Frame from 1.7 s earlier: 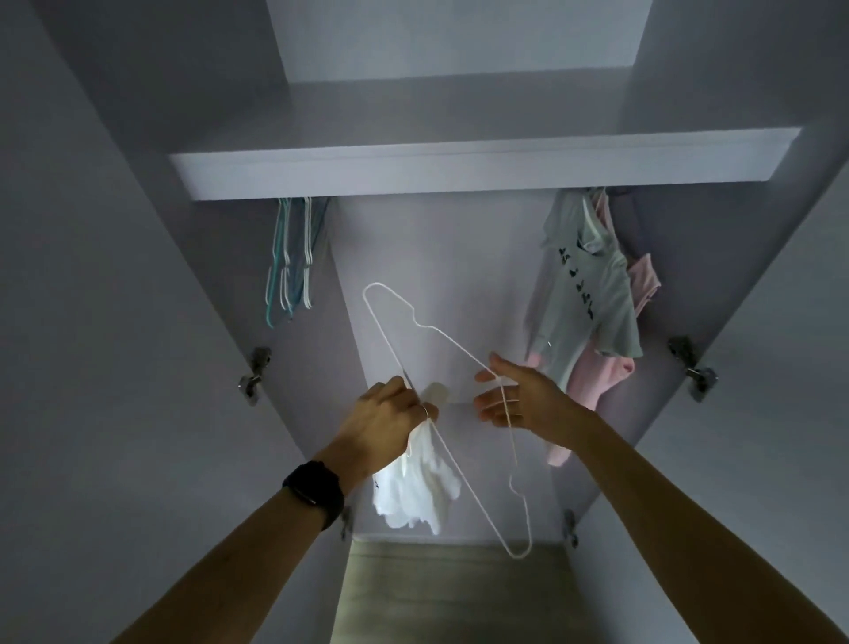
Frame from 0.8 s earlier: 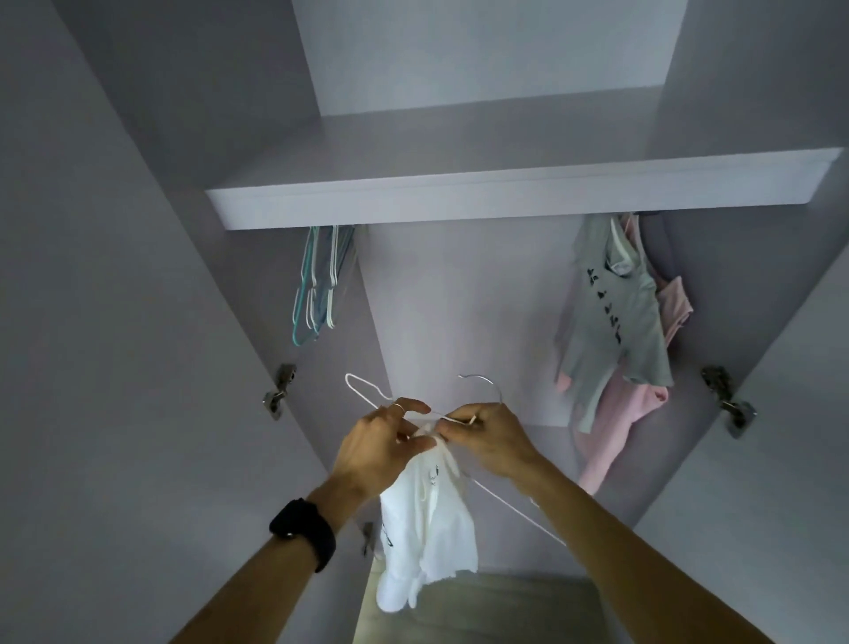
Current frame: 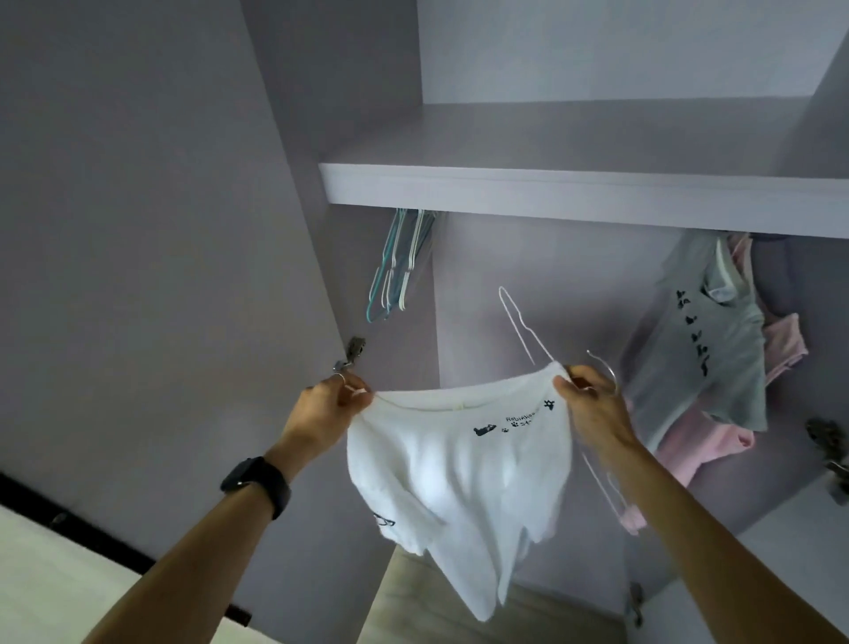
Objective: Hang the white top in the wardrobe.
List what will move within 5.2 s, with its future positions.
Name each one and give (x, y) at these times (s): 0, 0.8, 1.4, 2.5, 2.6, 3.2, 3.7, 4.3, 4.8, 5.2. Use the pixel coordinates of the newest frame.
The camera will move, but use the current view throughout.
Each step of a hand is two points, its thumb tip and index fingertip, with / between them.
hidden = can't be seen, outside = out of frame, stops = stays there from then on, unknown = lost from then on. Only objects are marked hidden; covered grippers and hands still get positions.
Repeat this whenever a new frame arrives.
white T-shirt with black print: (460, 478) (479, 483) (484, 485) (474, 420) (489, 418) (463, 423) (451, 389) (507, 407) (515, 393) (499, 414)
white wire hanger: (564, 398) (588, 412) (577, 423) (611, 195) (603, 193) (633, 151) (498, 297) (530, 239) (516, 275) (500, 286)
left hand: (366, 396)/(366, 397) (421, 440)/(406, 436) (379, 427)/(385, 421) (475, 275)/(473, 282) (471, 263)/(470, 270) (472, 251)/(466, 263) (429, 191)/(424, 207) (416, 224)/(379, 264) (418, 250)/(420, 251) (490, 257)/(487, 259)
right hand: (557, 383)/(558, 388) (574, 387)/(573, 387) (573, 404)/(568, 403) (652, 247)/(660, 248) (645, 238)/(651, 241) (667, 210)/(672, 210) (541, 301)/(541, 317) (503, 201)/(548, 208) (505, 237)/(544, 238) (487, 239)/(501, 268)

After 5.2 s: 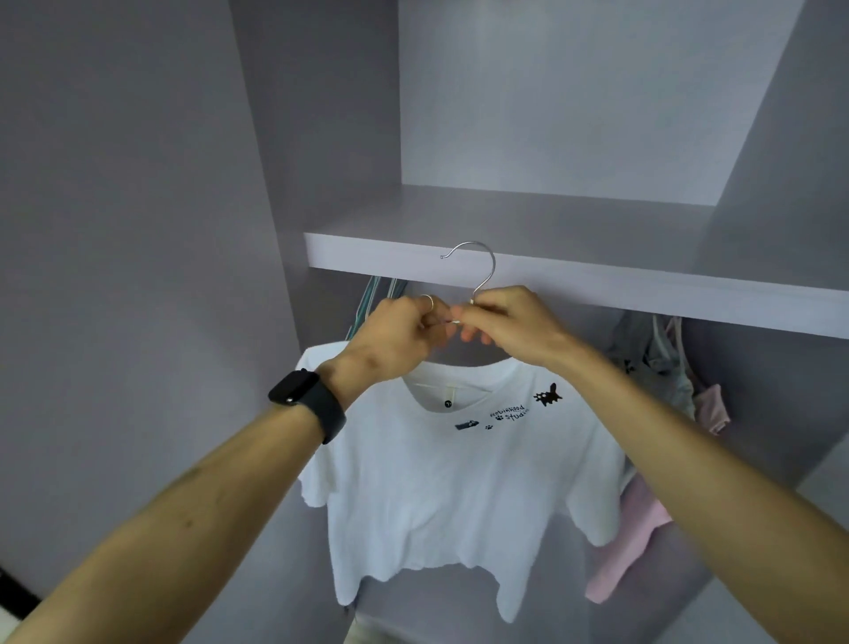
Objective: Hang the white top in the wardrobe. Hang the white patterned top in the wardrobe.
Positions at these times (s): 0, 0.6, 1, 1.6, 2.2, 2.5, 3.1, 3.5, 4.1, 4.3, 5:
white T-shirt with black print: (458, 471) (442, 524) (463, 545) (530, 572) (574, 464) (566, 456) (590, 427) (600, 433) (611, 428) stops
white wire hanger: (462, 352) (457, 408) (473, 432) (517, 444) (584, 386) (592, 384) (627, 336) (632, 339) hidden hidden hidden
left hand: (453, 325)/(451, 327) (457, 368)/(457, 379) (475, 396)/(473, 405) (493, 337)/(507, 285) (534, 280)/(531, 238) (532, 279)/(530, 239) (530, 282)/(529, 242) (530, 279)/(528, 241) (523, 360)/(525, 304) (544, 489)/(542, 436) outside
right hand: (451, 311)/(463, 336) (541, 416)/(542, 421) (549, 454)/(558, 464) (579, 470)/(584, 486) (594, 408)/(591, 422) (599, 397)/(599, 410) (641, 344)/(649, 348) (637, 350)/(660, 358) (643, 431)/(638, 420) (631, 532)/(625, 519) outside

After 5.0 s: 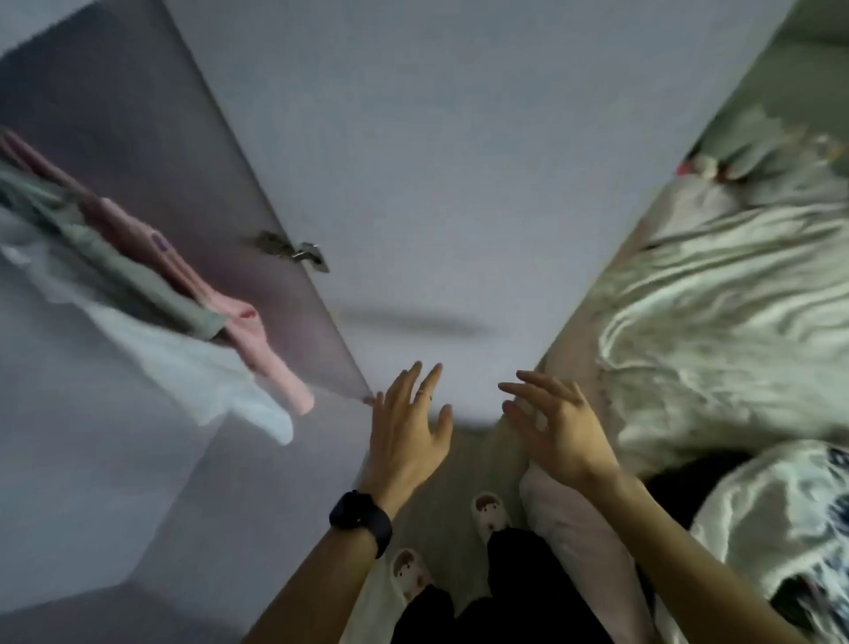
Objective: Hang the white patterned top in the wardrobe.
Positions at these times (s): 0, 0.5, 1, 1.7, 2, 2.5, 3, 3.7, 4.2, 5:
white top with blue crochet pattern: (783, 531) (783, 531) (783, 531) outside outside outside outside (457, 407) (305, 390) outside
left hand: (447, 407)/(435, 365) (751, 526)/(764, 484) outside (763, 450)/(797, 434) (820, 455)/(827, 442) outside outside (352, 320)/(364, 315) (42, 437)/(44, 446) outside
right hand: (508, 408)/(502, 387) outside outside outside outside outside outside (630, 305)/(622, 286) (309, 323)/(353, 293) (151, 460)/(133, 459)

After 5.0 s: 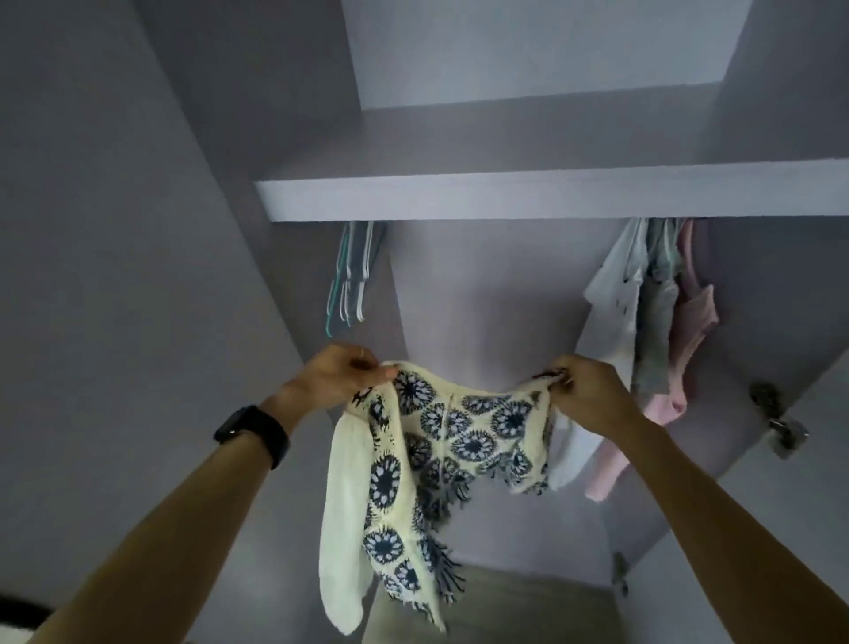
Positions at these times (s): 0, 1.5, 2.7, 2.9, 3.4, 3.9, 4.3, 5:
white top with blue crochet pattern: (431, 458) (352, 431) (300, 450) (299, 449) (296, 442) (369, 492) (482, 567) (499, 605)
white wire hanger: hidden hidden (358, 271) (357, 270) (399, 266) (455, 393) (460, 440) (539, 507)
left hand: (395, 373)/(372, 386) (283, 343)/(286, 328) (259, 339)/(251, 318) (258, 339)/(251, 320) (241, 343)/(242, 334) (362, 421)/(360, 408) (415, 481)/(417, 470) (470, 544)/(486, 526)
right hand: (553, 393)/(548, 384) (393, 327)/(391, 318) (347, 302)/(343, 307) (357, 294)/(359, 306) (411, 291)/(423, 315) (520, 429)/(553, 464) (566, 488)/(568, 523) (519, 430)/(532, 453)

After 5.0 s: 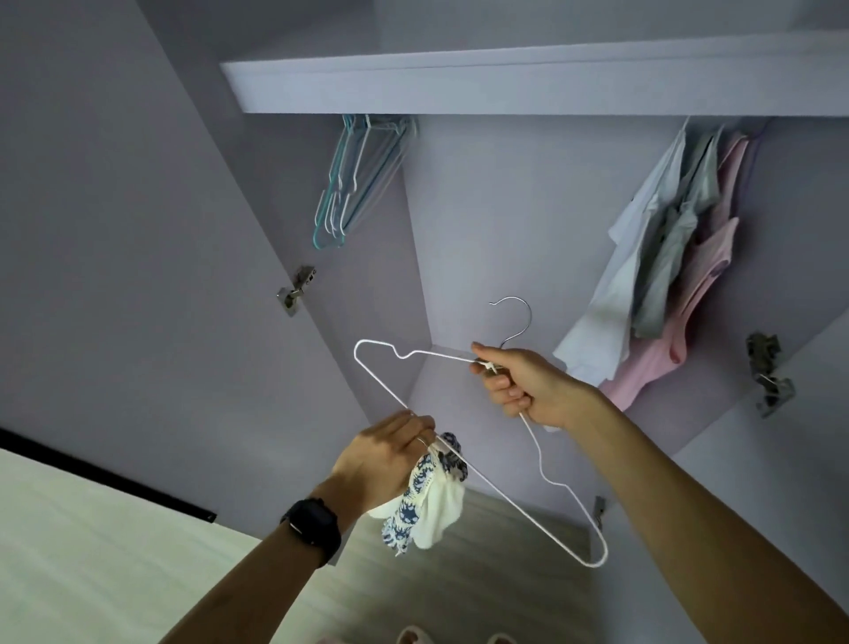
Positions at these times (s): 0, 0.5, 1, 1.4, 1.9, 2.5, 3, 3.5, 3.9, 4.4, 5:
white top with blue crochet pattern: (424, 502) (451, 499) (452, 479) (428, 440) (435, 429) (399, 449) (438, 455) (438, 416) (415, 428) (369, 407) (370, 401)
white wire hanger: (480, 425) (465, 413) (484, 423) (526, 385) (582, 393) (526, 454) (479, 421) (464, 396) (463, 376) (370, 365) (320, 341)
left hand: (412, 449)/(430, 435) (433, 414)/(422, 419) (422, 397)/(415, 402) (365, 390)/(349, 397) (324, 377)/(329, 370) (383, 341)/(383, 343) (462, 380)/(458, 367) (447, 339)/(432, 332) (412, 328)/(445, 312) (339, 321)/(351, 302) (273, 300)/(276, 282)
right hand: (471, 349)/(478, 372) (441, 428)/(452, 432) (467, 387)/(467, 394) (498, 355)/(505, 350) (538, 347)/(547, 348) (525, 412)/(517, 435) (468, 364)/(453, 381) (484, 355)/(447, 352) (468, 384)/(460, 368) (483, 352)/(477, 352) (495, 295)/(494, 281)

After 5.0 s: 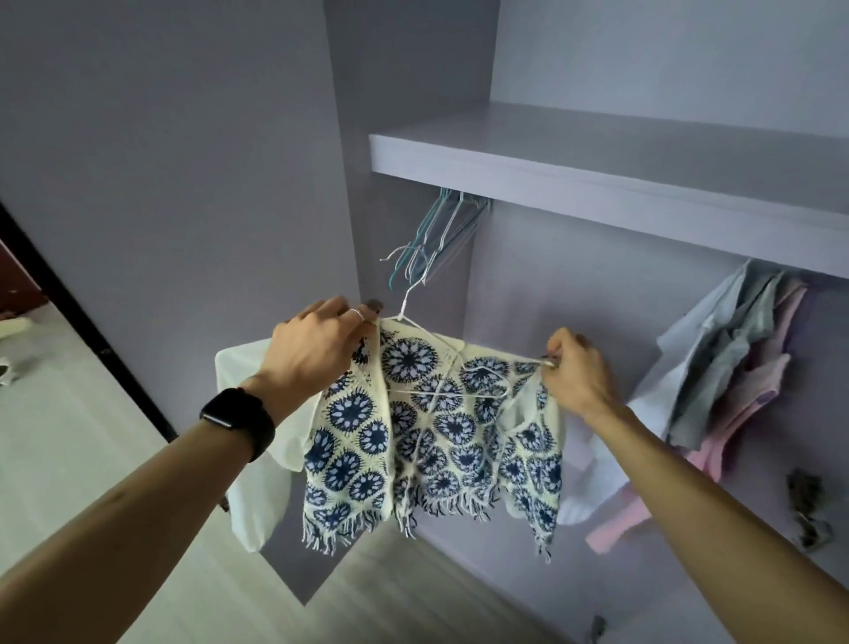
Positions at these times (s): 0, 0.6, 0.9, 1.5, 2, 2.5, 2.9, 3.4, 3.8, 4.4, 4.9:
white top with blue crochet pattern: (418, 432) (446, 430) (454, 431) (397, 395) (393, 403) (403, 428) (389, 419) (406, 418) (422, 427) (428, 431) (430, 438)
white wire hanger: (395, 365) (413, 362) (430, 374) (410, 341) (395, 343) (397, 345) (393, 348) (418, 344) (435, 354) (469, 366) (472, 371)
left hand: (370, 321)/(372, 308) (387, 329)/(390, 324) (400, 337)/(400, 343) (384, 313)/(389, 308) (367, 302)/(374, 298) (365, 304)/(372, 299) (361, 313)/(372, 303) (370, 324)/(372, 312) (349, 356)/(342, 347) (311, 377)/(300, 375) (379, 358)/(383, 356)
right hand: (547, 367)/(549, 354) (541, 334)/(543, 342) (503, 336)/(509, 339) (507, 326)/(519, 303) (468, 332)/(465, 323) (449, 333)/(452, 338) (473, 356)/(468, 346) (440, 320)/(440, 312) (457, 329)/(455, 321) (495, 344)/(495, 338) (493, 349)/(493, 343)

